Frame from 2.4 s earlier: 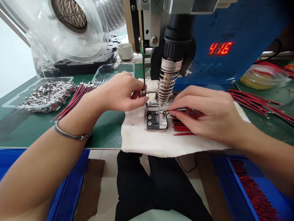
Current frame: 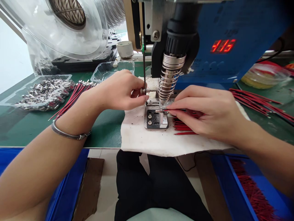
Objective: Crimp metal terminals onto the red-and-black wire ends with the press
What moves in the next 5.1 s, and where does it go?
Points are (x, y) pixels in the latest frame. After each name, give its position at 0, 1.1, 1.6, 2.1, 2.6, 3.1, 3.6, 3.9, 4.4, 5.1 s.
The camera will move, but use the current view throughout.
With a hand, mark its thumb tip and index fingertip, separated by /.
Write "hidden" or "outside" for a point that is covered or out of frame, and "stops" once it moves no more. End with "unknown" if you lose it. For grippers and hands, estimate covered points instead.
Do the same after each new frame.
red-and-black wire with metal terminal: (181, 109) (181, 110) (181, 110) (182, 110) (182, 110) (182, 109) (182, 120) (185, 130) (184, 135) (113, 122)
left hand: (143, 99)/(132, 98) (142, 99)/(132, 98) (141, 95)/(133, 98) (142, 96)/(133, 99) (143, 97)/(132, 98) (142, 96)/(130, 98) (164, 138)/(166, 151) (199, 146)/(178, 167) (197, 137)/(178, 153) (118, 116)/(103, 134)
right hand: (170, 109)/(164, 113) (171, 109)/(164, 116) (170, 109)/(164, 114) (172, 109)/(166, 116) (172, 108)/(166, 113) (172, 109)/(167, 114) (175, 118)/(181, 128) (179, 126)/(190, 136) (179, 115)/(184, 129) (186, 132)/(193, 136)

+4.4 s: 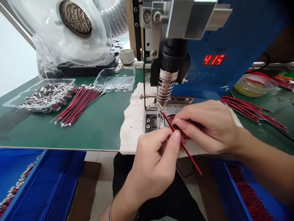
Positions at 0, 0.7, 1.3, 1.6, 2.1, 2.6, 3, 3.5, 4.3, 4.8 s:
red-and-black wire with metal terminal: (180, 139) (113, 125) (88, 109) (84, 113) hidden hidden hidden hidden hidden hidden
small metal terminal: hidden hidden hidden hidden hidden hidden (105, 78) (124, 86) (149, 113) (153, 115)
left hand: (191, 142)/(174, 156) (118, 119)/(103, 136) (93, 99)/(86, 110) (88, 103)/(80, 116) (64, 93)/(51, 91) (56, 93)/(54, 93) (103, 77)/(100, 79) (129, 86)/(122, 88) (157, 123)/(138, 126) (159, 126)/(138, 124)
right hand: (175, 120)/(180, 133) (182, 137)/(189, 140) (182, 138)/(183, 140) (181, 138)/(184, 141) (176, 129)/(178, 136) (178, 119)/(172, 123) (180, 114)/(169, 119) (181, 112)/(171, 119) (175, 116)/(174, 124) (166, 114)/(165, 117)

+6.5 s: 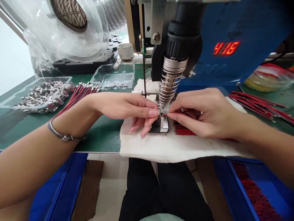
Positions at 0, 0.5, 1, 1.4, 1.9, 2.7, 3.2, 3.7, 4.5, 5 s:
left hand: (173, 131)/(146, 135) (174, 124)/(143, 125) (177, 124)/(144, 123) (176, 125)/(144, 126) (165, 121)/(145, 130) (162, 125)/(147, 119) (158, 122)/(144, 118) (161, 122)/(148, 120) (161, 122)/(146, 118) (166, 124)/(148, 121)

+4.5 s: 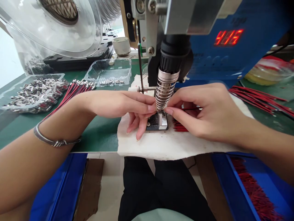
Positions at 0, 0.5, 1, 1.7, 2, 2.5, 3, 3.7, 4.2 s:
left hand: (160, 119)/(144, 116) (164, 121)/(145, 119) (170, 122)/(142, 119) (164, 123)/(144, 118) (166, 123)/(142, 118) (164, 121)/(140, 121) (162, 119)/(143, 118) (164, 123)/(143, 120) (166, 123)/(142, 125)

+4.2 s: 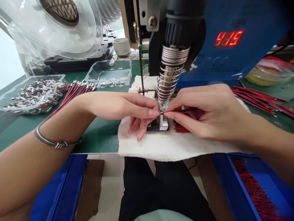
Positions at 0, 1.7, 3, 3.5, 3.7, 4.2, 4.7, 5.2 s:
right hand: (166, 112)/(168, 121) (171, 108)/(170, 118) stops

